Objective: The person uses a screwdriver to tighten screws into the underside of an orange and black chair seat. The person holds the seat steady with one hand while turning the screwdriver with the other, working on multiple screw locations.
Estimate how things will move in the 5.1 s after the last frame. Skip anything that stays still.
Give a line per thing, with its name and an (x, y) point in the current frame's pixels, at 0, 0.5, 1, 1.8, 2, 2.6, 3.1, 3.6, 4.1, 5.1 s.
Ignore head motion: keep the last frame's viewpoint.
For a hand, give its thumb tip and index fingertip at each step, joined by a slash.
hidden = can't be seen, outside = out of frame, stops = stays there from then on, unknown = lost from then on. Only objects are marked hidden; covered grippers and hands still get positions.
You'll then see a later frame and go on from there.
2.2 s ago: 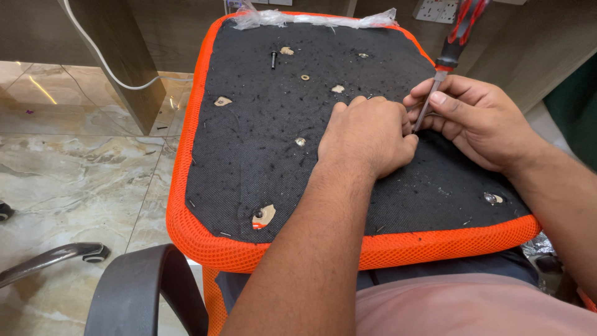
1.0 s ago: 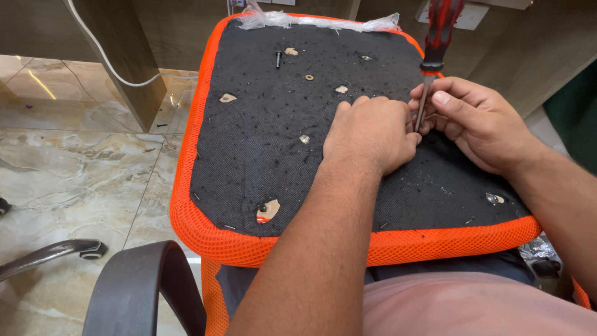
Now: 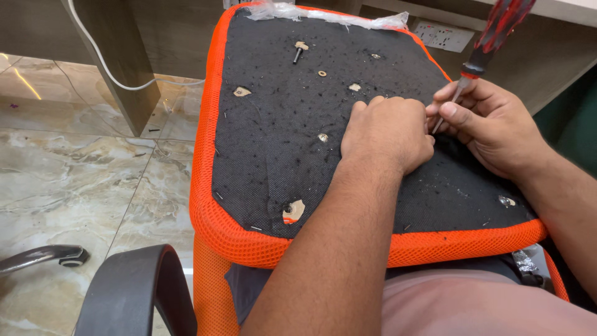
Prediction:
red and black screwdriver: (474, 67) (493, 72) (481, 67) (474, 64) (474, 64) (478, 64) (479, 68) (469, 70) (454, 68) (460, 62)
left hand: (429, 145)/(413, 140) (428, 144)/(417, 135) (420, 139)/(412, 134) (421, 139)/(411, 132) (418, 137)/(409, 134) (420, 138)/(409, 135) (414, 140)/(403, 136) (409, 140)/(400, 135) (402, 140)/(395, 133) (407, 137)/(398, 135)
right hand: (450, 107)/(440, 97) (461, 108)/(451, 98) (458, 103)/(444, 96) (451, 99)/(449, 96) (456, 105)/(449, 98) (453, 102)/(448, 96) (447, 102)/(441, 96) (443, 104)/(438, 98) (436, 104)/(426, 101) (444, 101)/(426, 96)

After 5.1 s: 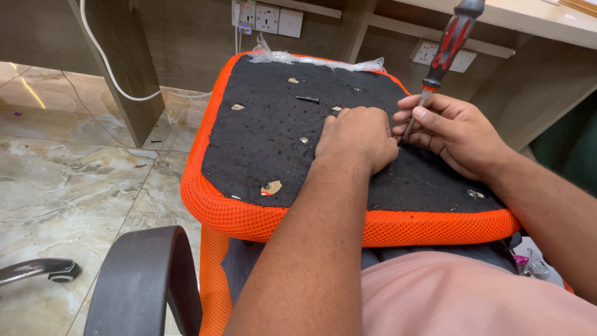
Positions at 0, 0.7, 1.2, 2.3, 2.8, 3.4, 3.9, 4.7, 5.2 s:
red and black screwdriver: (434, 79) (433, 79) (428, 79) (434, 80) (431, 81) (457, 73) (430, 60) (379, 65) (375, 69)
orange and black chair seat: (331, 143) (331, 142) (331, 143) (332, 142) (330, 143) (337, 142) (371, 145) (352, 145) (352, 146)
left hand: (390, 143)/(382, 143) (388, 145)/(382, 143) (388, 145)/(382, 144) (388, 143)/(381, 143) (388, 138)/(380, 135) (261, 107)/(220, 91) (303, 121)/(268, 101) (337, 149)/(328, 142) (343, 142)/(335, 142)
right hand: (422, 113)/(407, 109) (418, 109)/(408, 109) (418, 112)/(407, 110) (420, 112)/(408, 109) (411, 113)/(409, 112) (433, 98)/(428, 97) (409, 81)/(400, 78) (359, 98)/(353, 92) (358, 103)/(349, 98)

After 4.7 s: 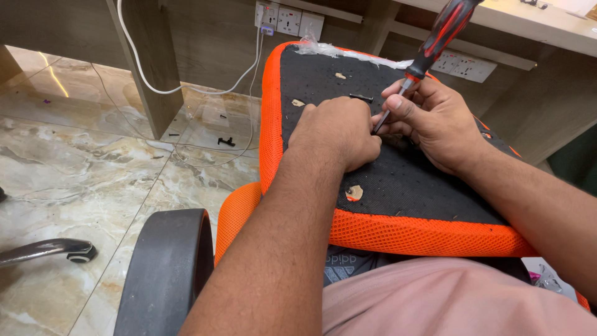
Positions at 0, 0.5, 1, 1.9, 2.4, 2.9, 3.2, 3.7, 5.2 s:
red and black screwdriver: (418, 68) (413, 71) (410, 73) (402, 68) (400, 72) (398, 66) (401, 69) (405, 71) (412, 67)
left hand: (370, 148)/(360, 141) (376, 142)/(367, 141) (371, 142)/(363, 137) (385, 131)/(379, 130) (384, 135)/(375, 134) (389, 133)/(372, 129) (388, 126)/(382, 119) (394, 125)/(390, 119) (394, 127)/(380, 126)
right hand: (395, 99)/(388, 94) (393, 104)/(384, 99) (394, 105)/(381, 96) (414, 77)/(398, 69) (410, 73)/(391, 69) (390, 104)/(384, 97) (391, 104)/(377, 103) (396, 102)/(378, 100) (398, 99)/(375, 90)

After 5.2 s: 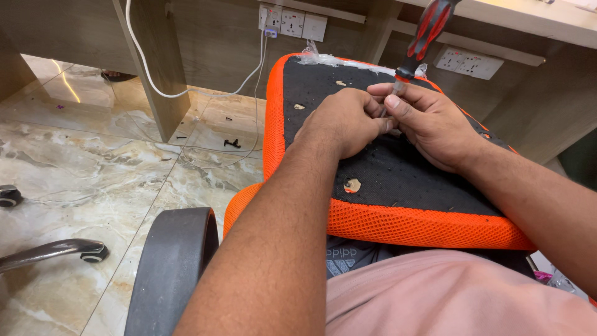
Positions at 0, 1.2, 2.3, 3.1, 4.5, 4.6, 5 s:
red and black screwdriver: (408, 68) (409, 69) (412, 68) (414, 68) (430, 72) (432, 71) (442, 69)
left hand: (392, 127)/(379, 127) (394, 126)/(379, 124) (391, 133)/(375, 131) (392, 134)/(373, 128) (386, 140)/(372, 126) (384, 146)/(369, 132) (380, 138)/(367, 134)
right hand: (395, 99)/(374, 92) (394, 97)/(374, 92) (392, 102)/(372, 95) (393, 100)/(372, 96) (400, 94)/(383, 107) (403, 93)/(388, 104) (414, 89)/(403, 102)

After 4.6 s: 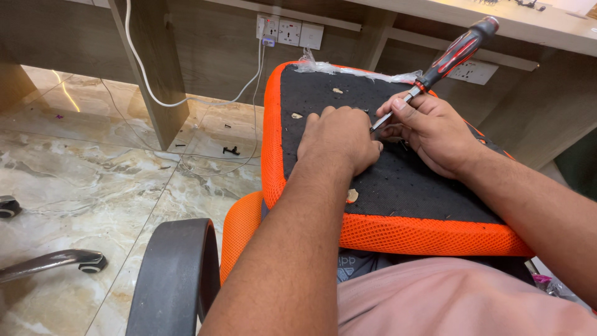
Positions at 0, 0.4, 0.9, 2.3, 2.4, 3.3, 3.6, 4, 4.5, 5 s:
red and black screwdriver: (427, 79) (437, 77) (443, 77) (351, 113) stops
left hand: (381, 153)/(366, 138) (377, 144)/(364, 140) (384, 151)/(369, 149) (340, 134)/(328, 113) (344, 133)/(328, 113) (344, 132)/(328, 113) (346, 134)/(327, 112) (352, 134)/(326, 111) (342, 132)/(326, 112) (344, 137)/(326, 112)
right hand: (399, 100)/(385, 111) (410, 96)/(399, 109) (419, 94)/(406, 105) (369, 147)/(366, 134) (371, 148)/(362, 141) (370, 149)/(366, 141) (373, 147)/(363, 140) (370, 150)/(361, 143) (377, 138)/(364, 133) (372, 157)/(360, 150)

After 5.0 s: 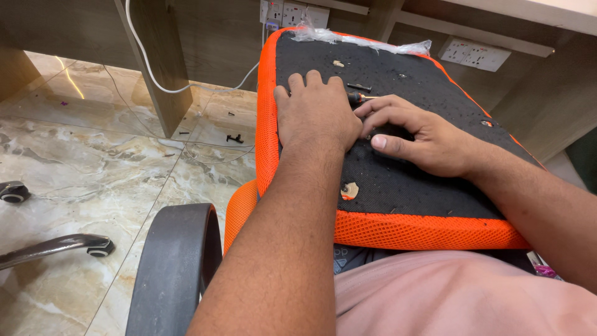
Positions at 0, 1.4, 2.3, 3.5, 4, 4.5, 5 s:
silver-headed screw: (368, 137) (368, 131) (369, 131) (369, 129) (369, 131) (389, 108) hidden
right hand: (376, 145)/(365, 137) (377, 134)/(365, 119) (381, 132)/(366, 116) (382, 131)/(364, 111) (375, 132)/(359, 123) (393, 104)/(382, 100) (394, 114)/(391, 98)

